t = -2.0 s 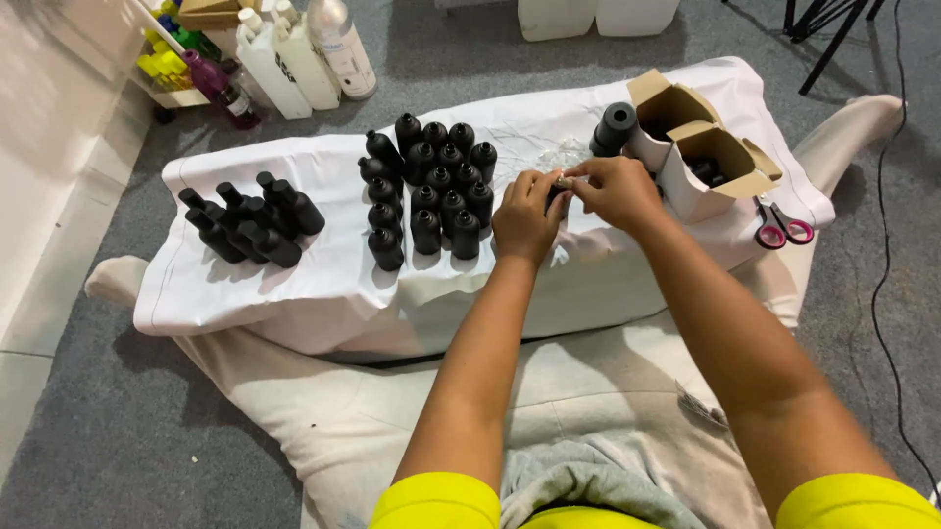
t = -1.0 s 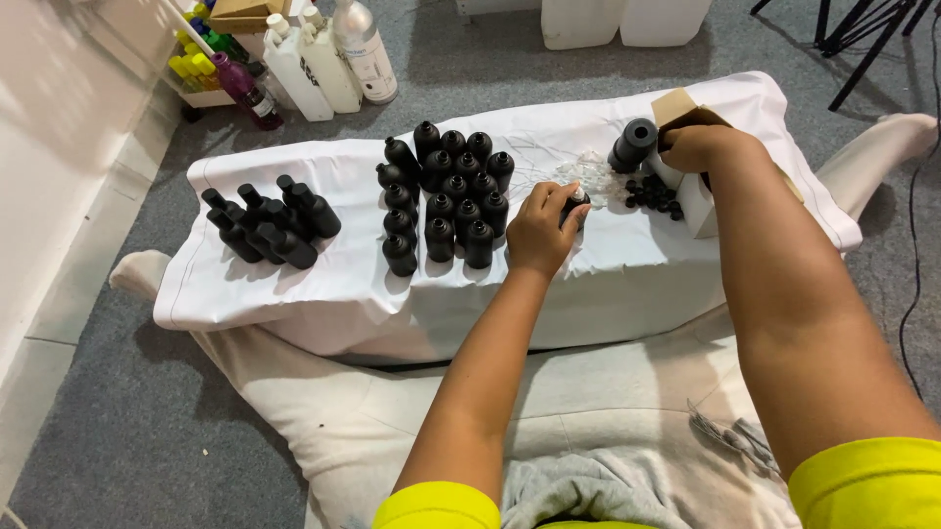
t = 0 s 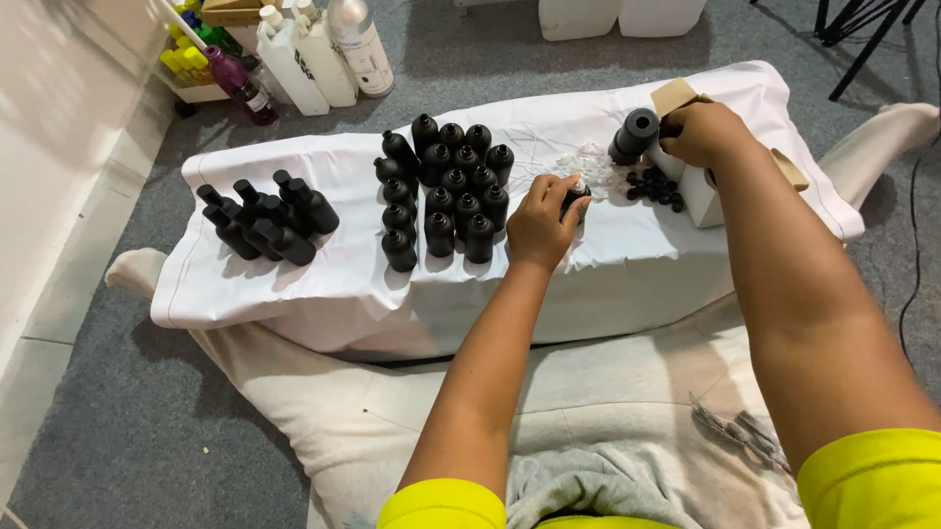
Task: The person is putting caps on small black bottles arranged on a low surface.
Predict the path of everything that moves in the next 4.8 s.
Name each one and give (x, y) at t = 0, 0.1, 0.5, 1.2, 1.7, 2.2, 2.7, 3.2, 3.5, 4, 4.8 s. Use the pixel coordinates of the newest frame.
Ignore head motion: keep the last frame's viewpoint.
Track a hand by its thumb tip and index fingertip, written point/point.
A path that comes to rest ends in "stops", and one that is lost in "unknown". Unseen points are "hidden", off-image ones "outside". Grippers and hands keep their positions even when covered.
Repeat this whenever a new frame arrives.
black collar cap: hidden hidden hidden (707, 81) (628, 121) (599, 158) (583, 179) stops
right hand: (665, 139)/(666, 127) (670, 140)/(667, 127) (694, 105)/(675, 104) (714, 73)/(694, 76) (627, 134)/(627, 118) (606, 157)/(596, 144) (588, 172)/(584, 165) (581, 182)/(584, 167) (585, 189)/(586, 169) (588, 183)/(583, 167) (592, 184)/(587, 175)

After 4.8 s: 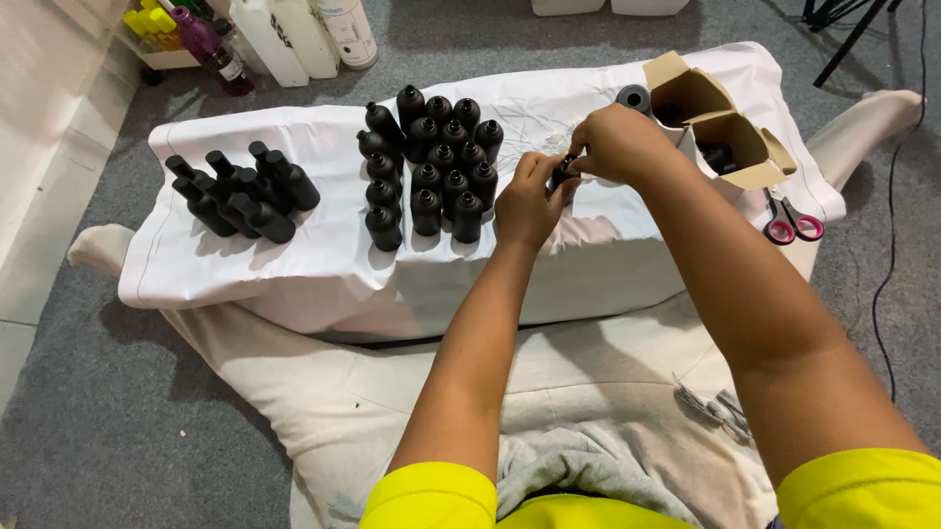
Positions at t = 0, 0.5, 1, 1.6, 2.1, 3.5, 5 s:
black cylindrical pressing tool: (629, 104) (629, 104) (629, 104) (629, 104) (629, 104) (613, 93) (569, 143)
left hand: (574, 181)/(563, 158) (585, 181)/(569, 159) (575, 170)/(565, 159) (581, 170)/(572, 155) (583, 170)/(574, 156) (581, 170)/(572, 156) (587, 187)/(556, 181)
right hand: (580, 164)/(576, 155) (577, 167)/(580, 157) (576, 167)/(579, 158) (650, 106)/(661, 121) (725, 119)/(707, 134) (607, 93)/(618, 51) (547, 129)/(553, 115)

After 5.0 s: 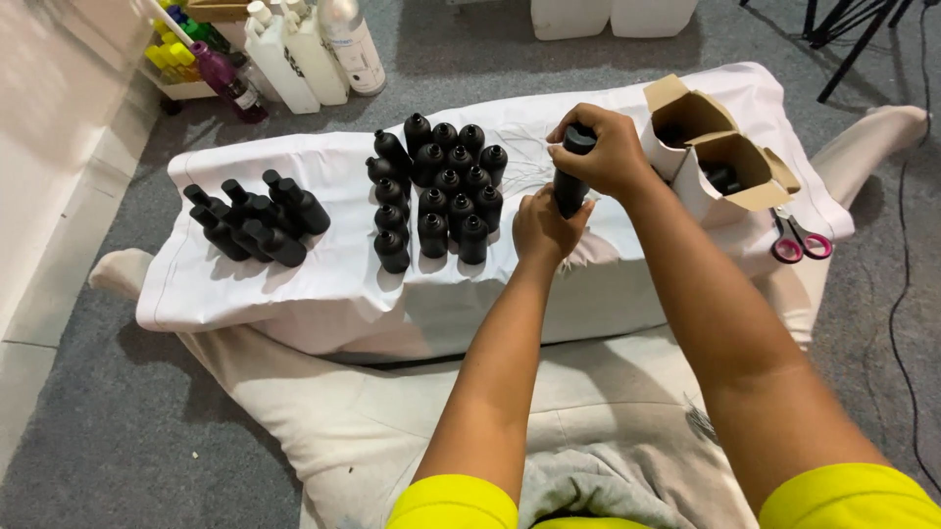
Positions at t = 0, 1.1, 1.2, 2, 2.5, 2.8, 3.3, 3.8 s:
black cylindrical pressing tool: (572, 168) (577, 144) (576, 145) (572, 156) (571, 150) (570, 156) (589, 161) (660, 92)
left hand: (592, 206)/(561, 201) (582, 207)/(572, 207) (580, 206)/(572, 207) (581, 202)/(569, 208) (580, 203)/(569, 208) (582, 200)/(572, 210) (597, 200)/(581, 208) (596, 199)/(575, 184)
right hand: (551, 152)/(556, 138) (558, 123)/(569, 112) (558, 125)/(569, 115) (560, 129)/(576, 113) (560, 135)/(570, 121) (557, 128)/(575, 119) (579, 124)/(600, 120) (682, 45)/(674, 52)

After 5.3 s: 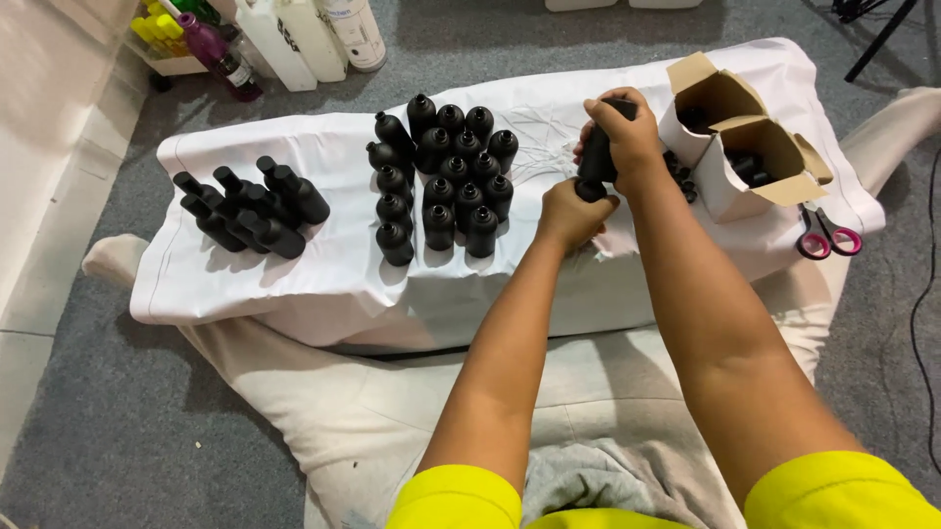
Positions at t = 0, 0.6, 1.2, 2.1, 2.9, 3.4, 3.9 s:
black cylindrical pressing tool: (604, 141) (605, 147) (607, 152) (654, 119) (605, 150) (608, 154) (653, 121)
right hand: (589, 103)/(605, 103) (590, 106)/(612, 103) (592, 109)/(614, 107) (656, 66)/(676, 56) (608, 106)/(604, 116) (618, 108)/(612, 120) (675, 54)/(671, 72)

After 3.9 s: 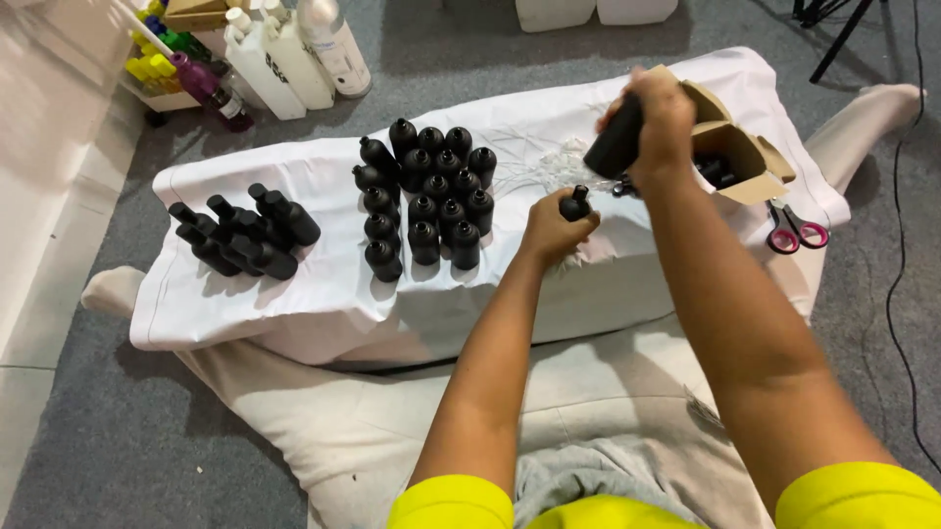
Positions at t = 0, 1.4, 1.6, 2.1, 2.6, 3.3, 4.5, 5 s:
black cylindrical pressing tool: (619, 137) (581, 169) (580, 169) (587, 174) (590, 171) (610, 129) (621, 129) (621, 129)
left hand: (594, 217)/(586, 216) (604, 206)/(586, 204) (599, 207)/(583, 208) (598, 210)/(587, 214) (598, 208)/(587, 206) (595, 207)/(587, 196) (605, 202)/(588, 184) (600, 197)/(586, 183)
right hand: (633, 75)/(632, 90) (581, 125)/(573, 125) (560, 144)/(570, 149) (582, 152)/(591, 156) (579, 142)/(594, 147) (613, 124)/(607, 104) (625, 184)/(633, 189) (614, 187)/(621, 181)

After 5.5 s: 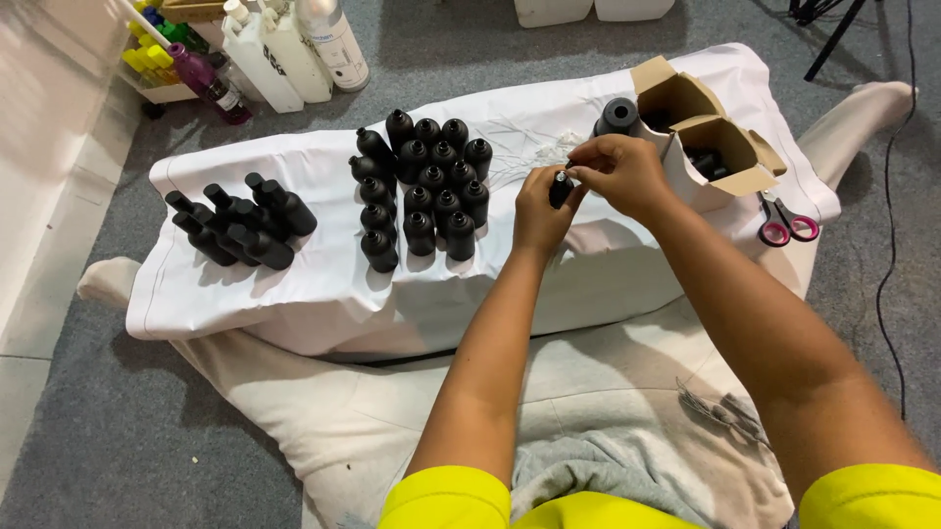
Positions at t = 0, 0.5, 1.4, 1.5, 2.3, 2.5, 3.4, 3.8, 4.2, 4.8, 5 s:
left hand: (586, 185)/(571, 173) (581, 182)/(566, 176) (558, 168)/(554, 163) (560, 168)/(555, 163) (558, 169)/(552, 167) (555, 171)/(551, 168) (557, 171)/(549, 168) (561, 168)/(553, 165) (557, 172)/(553, 169) stops

